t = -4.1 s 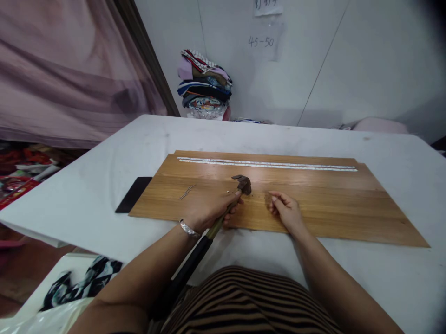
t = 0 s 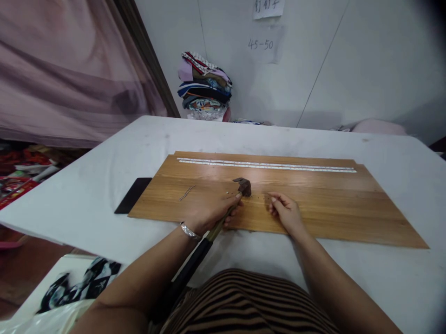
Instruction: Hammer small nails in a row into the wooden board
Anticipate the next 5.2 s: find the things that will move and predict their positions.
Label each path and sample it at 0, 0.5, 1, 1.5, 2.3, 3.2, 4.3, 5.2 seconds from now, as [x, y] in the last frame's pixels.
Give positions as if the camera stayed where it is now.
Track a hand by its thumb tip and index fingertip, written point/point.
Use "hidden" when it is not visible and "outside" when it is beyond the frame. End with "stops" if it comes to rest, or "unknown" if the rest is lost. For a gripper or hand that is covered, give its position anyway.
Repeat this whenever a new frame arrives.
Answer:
right hand: [269, 197]/[267, 195] [269, 197]/[267, 195] [269, 198]/[267, 196] [289, 192]/[287, 190] [284, 192]/[282, 190] stops

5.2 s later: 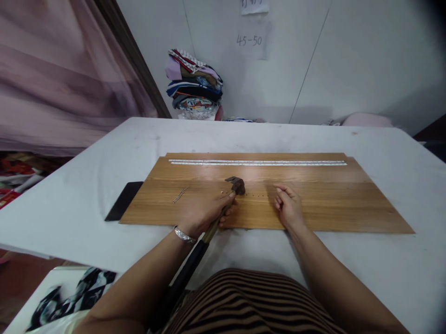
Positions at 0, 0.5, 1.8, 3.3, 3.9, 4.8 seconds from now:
claw hammer with black grip: [206, 239] [205, 239] [280, 235] [275, 242] stops
left hand: [235, 191]/[235, 204] [236, 190]/[234, 204] [239, 194]/[239, 201] [218, 172]/[218, 171] [219, 173]/[218, 169] [220, 174]/[219, 173]
right hand: [275, 187]/[274, 186] [275, 188]/[273, 187] [257, 208]/[250, 201] [253, 216]/[250, 207] stops

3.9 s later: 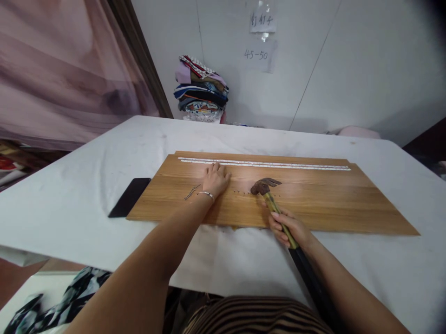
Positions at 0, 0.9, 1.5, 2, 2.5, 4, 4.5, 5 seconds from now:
claw hammer with black grip: [292, 242] [290, 239] [294, 234] stops
right hand: [270, 214]/[262, 207] [268, 212]/[261, 206] [271, 201]/[262, 200] [269, 202]/[272, 213] [270, 201]/[269, 210] [271, 202]/[274, 212] [270, 203]/[273, 211] [270, 202]/[277, 214]

